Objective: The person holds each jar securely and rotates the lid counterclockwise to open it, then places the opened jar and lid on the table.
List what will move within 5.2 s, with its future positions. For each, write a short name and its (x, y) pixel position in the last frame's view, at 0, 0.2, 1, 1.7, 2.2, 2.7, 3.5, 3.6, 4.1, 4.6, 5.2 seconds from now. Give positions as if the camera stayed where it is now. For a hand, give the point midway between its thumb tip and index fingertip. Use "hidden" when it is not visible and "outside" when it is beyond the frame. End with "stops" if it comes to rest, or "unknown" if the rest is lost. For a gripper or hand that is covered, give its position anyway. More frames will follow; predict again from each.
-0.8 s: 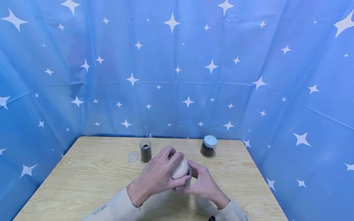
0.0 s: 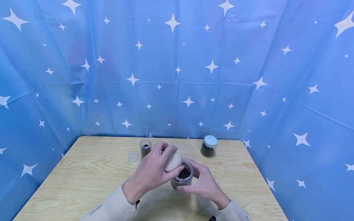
wide clear jar of dark tea leaves: (183, 176) (183, 175) (185, 174) (189, 172) (191, 172) (191, 173) (191, 172) (191, 172) (191, 171) (191, 169) (189, 167)
round beige lid: (172, 160) (170, 158) (165, 153) (169, 156) (172, 158) (172, 159) (172, 159) (171, 159) (171, 159) (166, 159) (166, 159)
left hand: (184, 159) (182, 156) (177, 151) (180, 153) (179, 156) (178, 157) (177, 159) (178, 159) (178, 159) (178, 159) (175, 162)
right hand: (182, 173) (183, 173) (186, 172) (189, 171) (191, 171) (191, 171) (191, 171) (191, 171) (191, 170) (191, 168) (190, 165)

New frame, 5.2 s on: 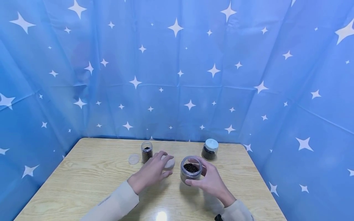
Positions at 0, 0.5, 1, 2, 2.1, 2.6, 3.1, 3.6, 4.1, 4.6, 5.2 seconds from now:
wide clear jar of dark tea leaves: (191, 170) (190, 168) (190, 164) (185, 158) (185, 158) (186, 158) (186, 158) (187, 155) stops
left hand: (177, 165) (173, 167) (173, 170) (174, 176) (174, 177) (178, 178) (183, 180) (187, 181) (191, 182) (197, 182) (202, 180)
right hand: (191, 169) (191, 166) (189, 161) (186, 155) (186, 155) (187, 154) (191, 153) (200, 147) (211, 144) (218, 143) (218, 146)

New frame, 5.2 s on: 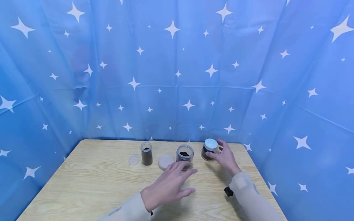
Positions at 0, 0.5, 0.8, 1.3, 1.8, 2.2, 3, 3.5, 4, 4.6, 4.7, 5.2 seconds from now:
glass jar with handle: (209, 153) (209, 153) (209, 154) (210, 155) (210, 156) (211, 155) (208, 154) (205, 154) (202, 155) (196, 159) (196, 159) (190, 162)
light blue lid: (211, 144) (211, 144) (211, 145) (212, 147) (213, 148) (213, 147) (210, 145) (207, 145) (204, 146) (197, 149) (196, 150) (190, 152)
left hand: (200, 180) (204, 179) (205, 179) (207, 179) (208, 178) (208, 176) (206, 172) (199, 168) (194, 164) (188, 160) stops
right hand: (217, 146) (214, 147) (213, 148) (214, 150) (214, 152) (214, 152) (211, 150) (208, 149) (205, 150) (198, 154) (197, 155) (191, 157)

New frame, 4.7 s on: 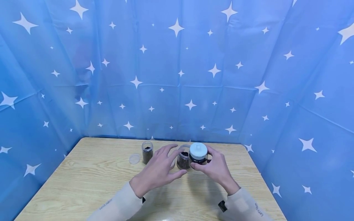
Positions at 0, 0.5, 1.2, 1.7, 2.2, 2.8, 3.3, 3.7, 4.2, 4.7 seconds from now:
glass jar with handle: (198, 160) (192, 163) (184, 168) (177, 171) (176, 173) (178, 174) (179, 177) (179, 181) stops
light blue lid: (199, 150) (192, 153) (183, 159) (177, 162) (176, 164) (177, 166) (179, 168) (178, 172) stops
left hand: (190, 160) (188, 160) (187, 161) (187, 163) (189, 166) (189, 167) (190, 169) (190, 176) (190, 178) (192, 178)
right hand: (199, 155) (193, 158) (185, 164) (180, 167) (178, 168) (178, 170) (179, 173) (179, 175) (180, 177) (181, 179)

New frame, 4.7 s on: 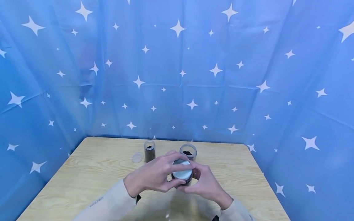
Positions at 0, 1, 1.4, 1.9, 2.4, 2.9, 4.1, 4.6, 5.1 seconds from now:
glass jar with handle: (183, 180) (184, 173) (183, 174) (184, 178) (186, 179) (185, 178) (184, 174) (184, 175) (184, 178)
light blue lid: (182, 170) (184, 163) (183, 165) (185, 168) (185, 169) (185, 168) (184, 164) (183, 166) (183, 169)
left hand: (194, 176) (196, 166) (196, 169) (196, 172) (197, 174) (197, 173) (197, 167) (196, 169) (192, 174)

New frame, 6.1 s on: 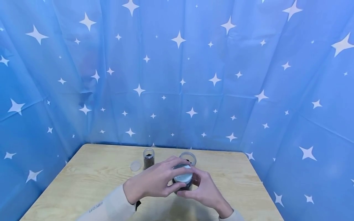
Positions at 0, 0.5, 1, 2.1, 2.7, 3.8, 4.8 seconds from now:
glass jar with handle: (184, 184) (184, 181) (186, 180) (187, 177) (187, 175) stops
light blue lid: (183, 174) (183, 170) (184, 170) (186, 167) stops
left hand: (194, 179) (195, 172) (196, 171) (197, 170) (197, 169) (197, 166) (198, 172)
right hand: (183, 181) (182, 177) (183, 178) (185, 174) (185, 172) stops

